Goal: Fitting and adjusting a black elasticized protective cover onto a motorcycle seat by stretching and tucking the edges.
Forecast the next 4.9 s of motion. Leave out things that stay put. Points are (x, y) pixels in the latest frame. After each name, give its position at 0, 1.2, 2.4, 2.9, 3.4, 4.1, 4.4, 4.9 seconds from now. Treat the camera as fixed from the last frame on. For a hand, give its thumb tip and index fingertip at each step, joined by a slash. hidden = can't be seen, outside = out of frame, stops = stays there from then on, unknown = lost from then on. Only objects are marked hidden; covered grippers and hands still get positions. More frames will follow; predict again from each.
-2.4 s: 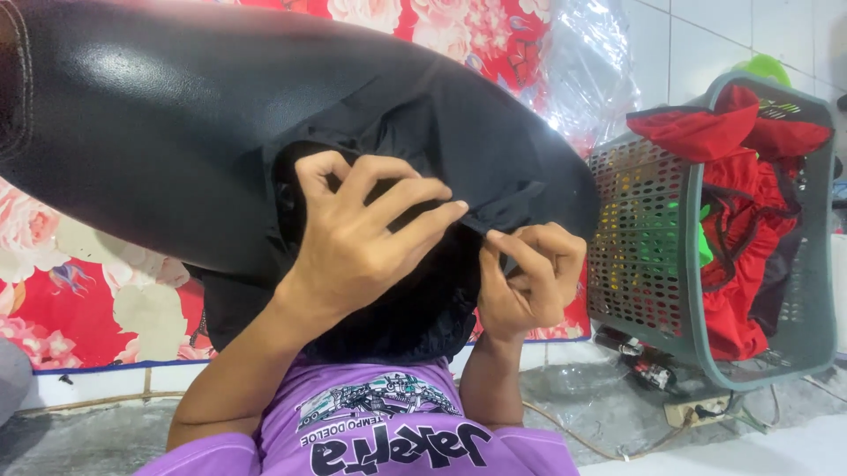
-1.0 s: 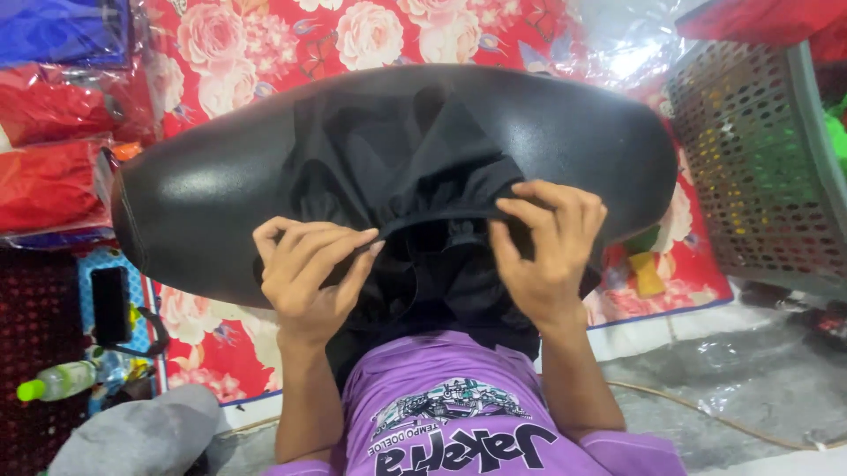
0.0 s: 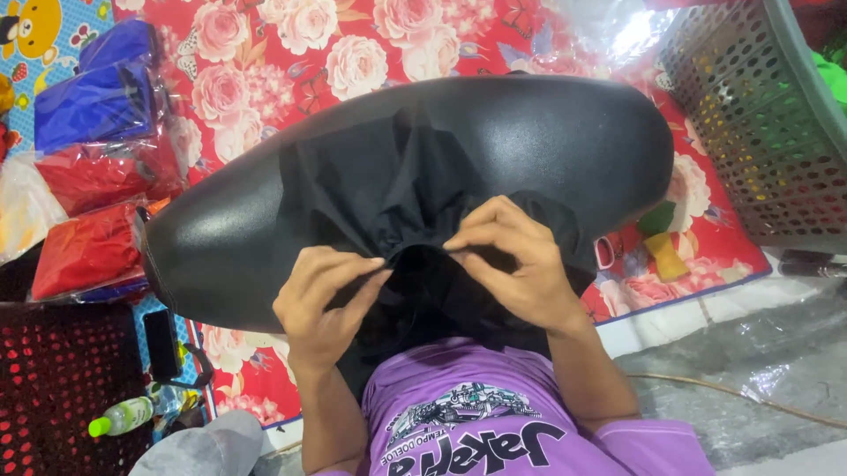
black elasticized seat cover: (417, 251) (413, 242) (383, 252) (381, 266) (378, 266) (399, 253) (350, 225) (361, 224)
left hand: (381, 262)/(376, 260) (364, 221)/(365, 240) (315, 224)/(333, 247) (351, 259)/(347, 255) (354, 266)/(354, 250) (374, 252)/(364, 221) (395, 265)/(398, 247) (351, 239)/(347, 253)
right hand: (453, 248)/(449, 243) (496, 192)/(499, 208) (514, 201)/(503, 232) (471, 237)/(472, 227) (507, 218)/(519, 243) (484, 238)/(495, 252) (483, 251)/(487, 262) (503, 215)/(500, 225)

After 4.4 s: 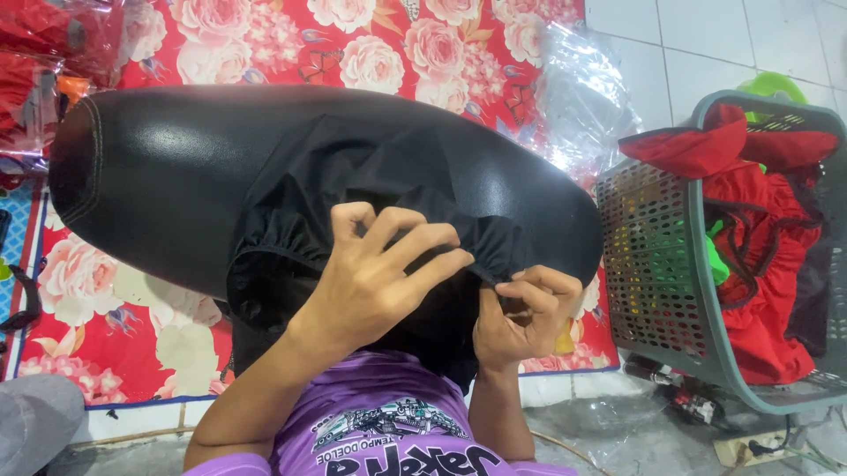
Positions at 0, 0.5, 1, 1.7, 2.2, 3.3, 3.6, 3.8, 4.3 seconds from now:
black elasticized seat cover: (397, 209) (411, 213) (418, 221) (400, 214) (398, 238) (390, 243) (406, 236) (419, 239) (451, 236)
left hand: (448, 263)/(464, 248) (417, 224)/(417, 235) (430, 266)/(443, 235) (417, 222)/(409, 239) (335, 203)/(333, 213) (368, 214)/(369, 240) (399, 233)/(402, 226) (366, 198)/(386, 214) (429, 239)/(453, 236)
right hand: (490, 277)/(505, 288) (521, 253)/(526, 261) (547, 244)/(554, 248) (550, 238)/(559, 242) (571, 236)/(575, 241) (526, 247)/(511, 279) (479, 256)/(481, 249) (495, 245)/(496, 254) (511, 257)/(522, 270)

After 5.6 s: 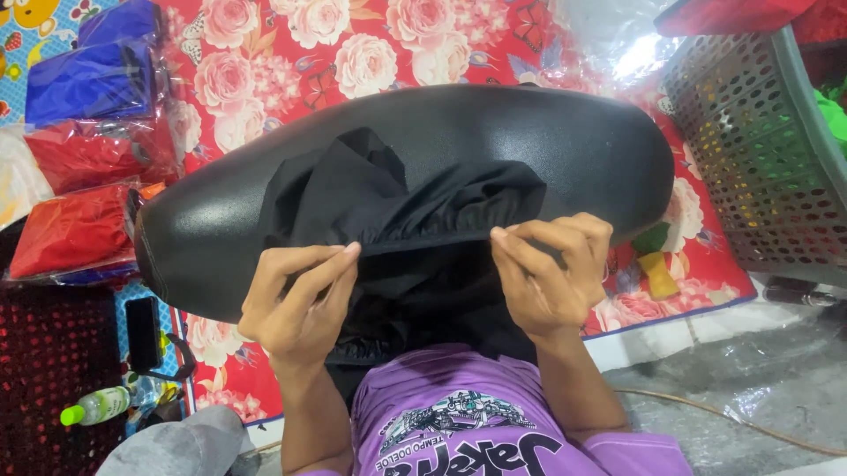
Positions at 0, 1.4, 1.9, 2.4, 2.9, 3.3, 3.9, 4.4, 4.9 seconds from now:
black elasticized seat cover: (408, 249) (385, 258) (384, 258) (387, 254) (395, 250) stops
left hand: (350, 234)/(355, 251) (340, 239)/(349, 250) (314, 228)/(344, 242) (299, 215)/(334, 236) (361, 262)/(364, 261) (380, 228)/(388, 256) (313, 231)/(317, 249) (344, 231)/(345, 241) (334, 221)/(347, 245)
right hand: (485, 215)/(490, 230) (470, 219)/(460, 241) (467, 227)/(472, 244) (485, 225)/(483, 247) (484, 225)/(481, 249) (468, 227)/(467, 251) (490, 214)/(488, 220) (475, 223)/(472, 218) (486, 212)/(473, 237)

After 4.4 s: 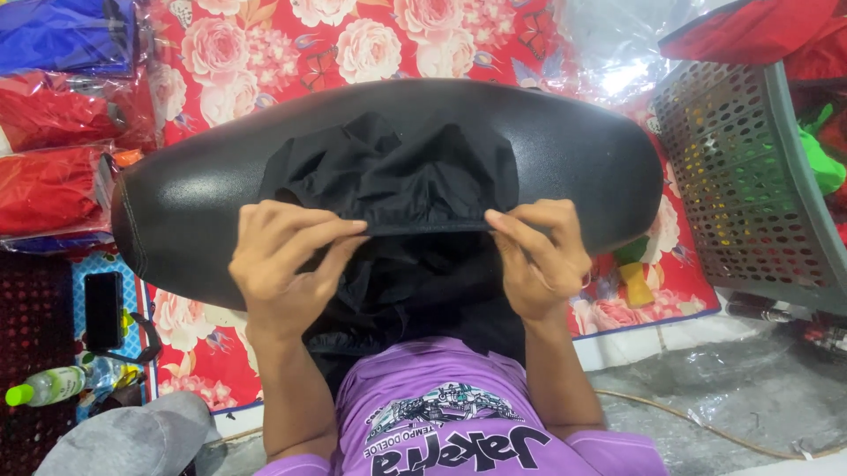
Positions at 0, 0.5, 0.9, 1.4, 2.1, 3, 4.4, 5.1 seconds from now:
black elasticized seat cover: (404, 241) (404, 242) (399, 239) (399, 238) (398, 240) (399, 221) (428, 233) (422, 241)
left hand: (358, 214)/(360, 223) (348, 203)/(357, 229) (374, 218)/(380, 224) (360, 205)/(383, 234) (318, 202)/(358, 230) (450, 248)/(445, 263) (319, 206)/(316, 232) (370, 230)/(371, 236)
right hand: (488, 216)/(487, 210) (496, 207)/(481, 231) (465, 234)/(471, 226) (493, 231)/(492, 258) (487, 238)/(481, 269) (479, 236)/(472, 263) (570, 201)/(567, 207) (482, 221)/(469, 213)

